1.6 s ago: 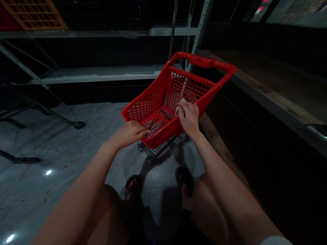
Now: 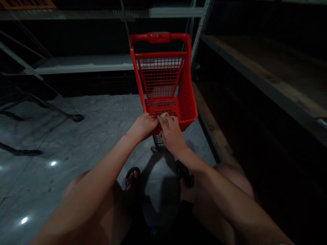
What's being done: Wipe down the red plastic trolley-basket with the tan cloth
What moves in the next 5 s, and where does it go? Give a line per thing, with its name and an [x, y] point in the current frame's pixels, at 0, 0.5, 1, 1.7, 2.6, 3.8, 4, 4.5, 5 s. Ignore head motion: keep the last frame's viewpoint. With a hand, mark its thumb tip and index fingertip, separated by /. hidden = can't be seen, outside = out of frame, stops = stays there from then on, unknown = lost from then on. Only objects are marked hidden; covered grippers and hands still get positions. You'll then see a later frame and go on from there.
red plastic shopping trolley: [165, 92] [156, 91] [147, 91] [143, 88] [125, 90] [100, 94] [97, 95] [91, 98] [91, 101]
tan cloth: [165, 118] [190, 115] [173, 124] [175, 118] [166, 112] [142, 123] [135, 132] [133, 135] [140, 118]
left hand: [157, 124]/[156, 124] [152, 121]/[155, 119] [159, 124]/[159, 122] [156, 127]/[158, 127] [150, 125]/[152, 124] [130, 129]/[134, 128] [128, 131]/[130, 131] [140, 112]/[143, 112] [141, 117]/[142, 115]
right hand: [164, 127]/[157, 117] [192, 112]/[186, 108] [176, 119]/[172, 113] [179, 115]/[181, 111] [167, 112]/[169, 107] [144, 122]/[145, 117] [137, 130]/[138, 125] [137, 132]/[138, 126] [140, 117]/[140, 112]

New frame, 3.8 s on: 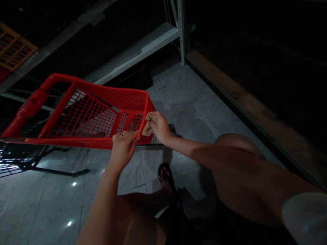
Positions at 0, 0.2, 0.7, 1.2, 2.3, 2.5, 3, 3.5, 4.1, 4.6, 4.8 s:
red plastic shopping trolley: [95, 114] [92, 116] [88, 121] [87, 126] [89, 127] [92, 125] [90, 124] [82, 131] [83, 139] [97, 140] [110, 137]
tan cloth: [149, 124] [146, 136] [146, 139] [145, 120] [150, 112] [150, 122] [145, 146] [150, 137] [90, 151] [114, 149] [73, 161]
left hand: [138, 136]/[142, 133] [137, 139]/[140, 137] [142, 115]/[145, 113] [143, 121]/[145, 116] [143, 129]/[146, 123] [144, 130]/[146, 124] [143, 127]/[147, 121] [142, 111]/[152, 114] [85, 153]/[88, 146] [109, 148]/[110, 147] [71, 157]/[75, 157]
right hand: [152, 122]/[149, 117] [148, 133]/[146, 128] [149, 135]/[147, 129] [146, 118]/[143, 114] [148, 108]/[149, 107] [150, 123]/[149, 119] [147, 136]/[147, 137] [147, 125]/[146, 123] [123, 148]/[129, 145] [148, 141]/[154, 138] [166, 130]/[168, 128]

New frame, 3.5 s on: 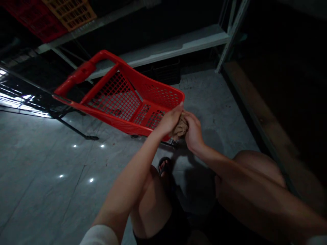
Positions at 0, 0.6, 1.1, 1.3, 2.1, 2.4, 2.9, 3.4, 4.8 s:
red plastic shopping trolley: [128, 101] [123, 108] [131, 113] [140, 115] [172, 112] [173, 111] [168, 111] [166, 105] [171, 106]
tan cloth: [180, 127] [123, 120] [144, 126] [111, 123] [150, 122] [163, 119] [221, 123] [190, 122] [154, 102]
left hand: [183, 102]/[187, 108] [119, 120]/[122, 116] [143, 123]/[141, 123] [112, 119]/[113, 120] [152, 121]/[149, 119] [163, 114]/[160, 114] [224, 123]/[217, 116] [186, 124]/[183, 118] [166, 112]/[165, 103]
right hand: [184, 115]/[181, 114] [152, 128]/[154, 127] [175, 130]/[178, 129] [194, 126]/[194, 126] [229, 114]/[232, 119] [227, 115]/[227, 118] [257, 97]/[220, 106] [245, 114]/[231, 118] [197, 116]/[193, 116]

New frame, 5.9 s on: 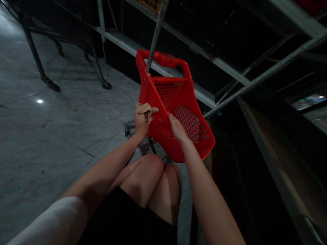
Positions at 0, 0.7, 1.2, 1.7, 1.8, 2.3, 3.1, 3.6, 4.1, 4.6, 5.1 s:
red plastic shopping trolley: [171, 112] [170, 110] [169, 109] [170, 111] [172, 111] [177, 122] [201, 135] [204, 136] [215, 132] [213, 135] [198, 141]
tan cloth: [159, 102] [162, 121] [160, 126] [162, 122] [166, 124] [160, 113] [165, 116] [168, 124] [191, 141] [210, 156] [216, 161]

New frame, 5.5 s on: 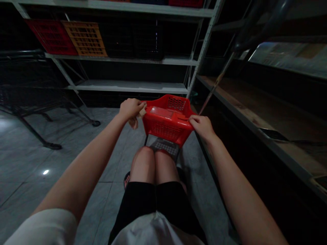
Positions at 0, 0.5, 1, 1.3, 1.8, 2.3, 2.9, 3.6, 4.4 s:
red plastic shopping trolley: [166, 121] [165, 120] [167, 118] [168, 122] [164, 119] [162, 117] [154, 115] [147, 115] [149, 119]
tan cloth: [137, 116] [186, 120] [151, 116] [173, 115] [150, 118] [150, 120] [155, 127] [153, 124] [159, 126]
left hand: [148, 103]/[145, 108] [188, 108]/[182, 114] [160, 102]/[155, 105] [174, 107]/[168, 110] [151, 109]/[148, 113] [150, 109]/[144, 113] [155, 115]/[152, 125] [149, 113]/[152, 120] [175, 118]/[172, 119]
right hand: [190, 119]/[188, 125] [189, 117]/[187, 122] [189, 117]/[187, 123] [185, 113]/[183, 118] [181, 111]/[180, 115] [180, 107]/[180, 110] [169, 105]/[167, 108] [169, 107]/[164, 105] [179, 111]/[182, 99]

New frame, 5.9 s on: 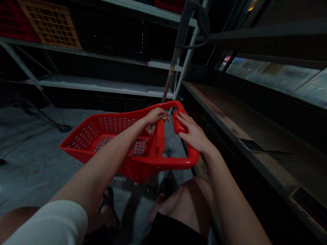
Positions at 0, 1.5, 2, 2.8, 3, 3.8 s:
red plastic shopping trolley: [130, 143] [109, 159] [113, 154] [123, 142] [122, 143] [131, 142]
tan cloth: [152, 127] [121, 170] [125, 154] [129, 152] [140, 153] [96, 152]
left hand: [164, 115]/[169, 117] [114, 173]/[117, 176] [119, 156]/[120, 154] [121, 151]/[129, 147] [138, 157]/[143, 151] [100, 153]/[96, 148]
right hand: [178, 133]/[173, 115] [160, 142]/[152, 136] [145, 149]/[138, 146] [144, 145]/[141, 144] [146, 146]/[142, 145] [144, 140]/[145, 142]

